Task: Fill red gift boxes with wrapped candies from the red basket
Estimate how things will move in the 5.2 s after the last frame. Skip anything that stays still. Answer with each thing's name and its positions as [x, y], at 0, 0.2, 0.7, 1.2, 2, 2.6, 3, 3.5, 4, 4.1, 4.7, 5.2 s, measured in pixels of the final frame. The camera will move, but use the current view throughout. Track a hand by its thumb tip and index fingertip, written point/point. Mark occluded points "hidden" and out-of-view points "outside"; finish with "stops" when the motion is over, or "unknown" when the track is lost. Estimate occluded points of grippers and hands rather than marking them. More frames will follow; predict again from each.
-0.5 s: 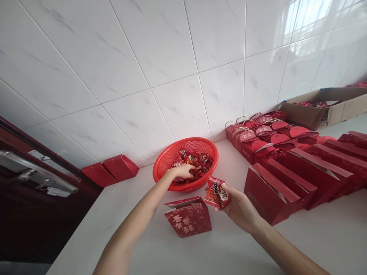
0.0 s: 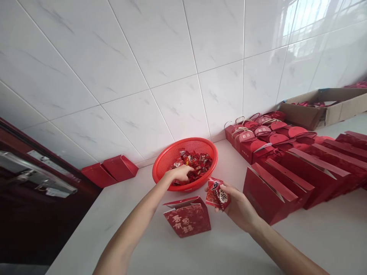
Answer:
red snack packet with black character: [214, 193] [215, 192] [218, 196] [222, 235] [220, 247] [215, 200] [189, 187] [189, 178] [194, 175] [195, 176] [190, 184] [184, 180]
dark red candy packet with white label: [222, 197] [223, 198] [234, 253] [234, 253] [228, 264] [188, 232] [137, 247] [148, 219] [161, 204] [160, 207] [152, 214] hidden
long orange-red candy packet: hidden hidden hidden [186, 176] [182, 174] [155, 219] [149, 232] [150, 236] [157, 230] [160, 227] [158, 235] [158, 235]
left hand: [187, 182]/[197, 175] [190, 176]/[195, 169] [194, 171]/[194, 161] [190, 170]/[190, 163] [192, 166]/[191, 163] [176, 193]/[180, 183] [168, 199]/[174, 184] [172, 211]/[179, 208] [180, 201]/[184, 200] [182, 202]/[184, 203] [182, 216]/[186, 201] [181, 216]/[186, 195]
right hand: [218, 185]/[209, 181] [218, 186]/[209, 182] [217, 187]/[211, 186] [222, 255]/[222, 240] [232, 266]/[224, 251] [205, 208]/[204, 196] [178, 209]/[179, 193] [179, 196]/[184, 184] [183, 188]/[189, 179] [185, 192]/[191, 181] [178, 196]/[181, 190] [180, 186]/[184, 186]

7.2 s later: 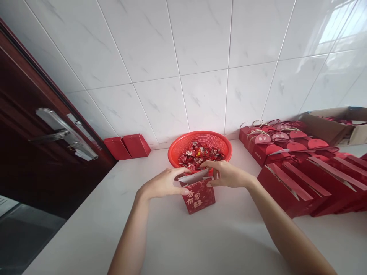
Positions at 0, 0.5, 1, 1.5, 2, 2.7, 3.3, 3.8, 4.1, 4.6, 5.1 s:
red floral gift box with gold characters: [198, 192] [198, 188] [205, 183] [206, 183] [204, 183] [202, 182] [201, 182] [201, 182] [198, 189] [272, 261] outside
left hand: [191, 190]/[194, 173] [189, 169]/[191, 164] [190, 161]/[189, 152] [194, 166]/[191, 159] [192, 163]/[190, 154] [191, 160]/[190, 164] [189, 158]/[188, 165] [181, 154]/[186, 160] unknown
right hand: [207, 185]/[199, 170] [207, 169]/[202, 164] [211, 158]/[206, 151] [214, 151]/[206, 151] [210, 154]/[210, 159] [209, 156]/[214, 163] [209, 156]/[207, 160] [209, 158]/[214, 165] [208, 163]/[209, 169] [296, 238]/[285, 233] outside

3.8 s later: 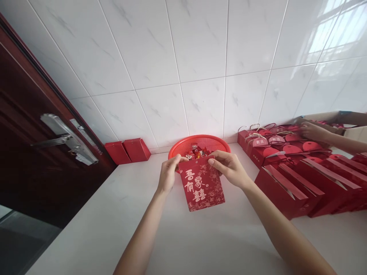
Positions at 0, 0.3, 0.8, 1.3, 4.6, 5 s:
red floral gift box with gold characters: [202, 183] [199, 190] [270, 256] outside hidden hidden
red gift box with a window: [136, 150] [136, 150] [136, 150] [136, 150] hidden [186, 198]
right hand: [209, 160]/[214, 167] [208, 164]/[209, 170] [291, 233]/[281, 229] outside [222, 218]/[219, 223] [226, 185]/[225, 191]

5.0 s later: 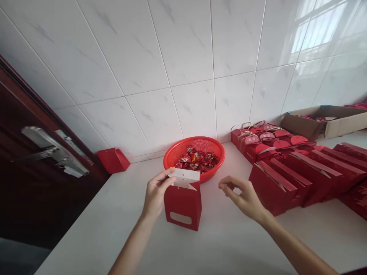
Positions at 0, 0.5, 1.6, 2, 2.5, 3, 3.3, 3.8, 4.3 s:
red gift box with a window: [183, 202] [194, 206] stops
bunch of red and white wrapped candies: hidden hidden hidden [194, 156] [195, 155] [196, 154] [201, 144] [202, 144] [207, 143]
left hand: [176, 177]/[174, 170] [173, 182]/[176, 186] unknown
right hand: [222, 185]/[221, 191] [202, 151]/[201, 153] [202, 152]/[200, 152] [199, 152]/[199, 153] [195, 151]/[201, 152] [194, 155]/[197, 152] [202, 148]/[206, 147] [203, 147]/[204, 146] [205, 145]/[208, 143]

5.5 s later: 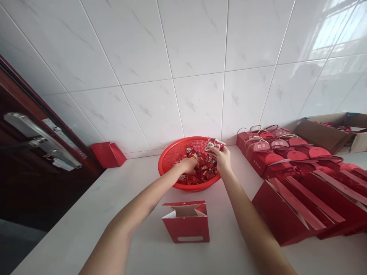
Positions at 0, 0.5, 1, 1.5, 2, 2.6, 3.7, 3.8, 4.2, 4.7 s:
right hand: [209, 146]/[212, 145] [203, 149]/[205, 148] [206, 147]/[210, 145] stops

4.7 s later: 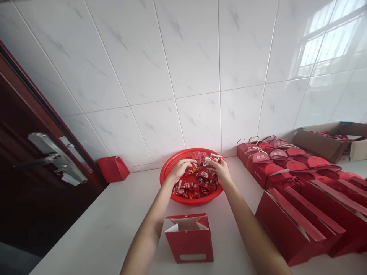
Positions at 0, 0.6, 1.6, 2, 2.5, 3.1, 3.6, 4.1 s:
red gift box with a window: [190, 240] [190, 240] [190, 240] [193, 238] [194, 236] [194, 234] [193, 220] [193, 224]
bunch of red and white wrapped candies: [211, 160] [204, 162] [205, 178] [207, 179] [206, 180] [206, 179] [202, 186] [196, 193]
left hand: [192, 165]/[198, 166] [177, 192]/[174, 185] [179, 195]/[180, 184] [183, 223]/[187, 222] [186, 222]/[190, 223] [182, 226]/[191, 227] [180, 220]/[189, 201] [183, 218]/[191, 198]
right hand: [205, 160]/[210, 158] [200, 163]/[202, 160] [201, 184]/[202, 173] [203, 185]/[203, 174] [202, 189]/[203, 176] [201, 186]/[201, 174] [198, 195]/[199, 180] [193, 207]/[192, 189]

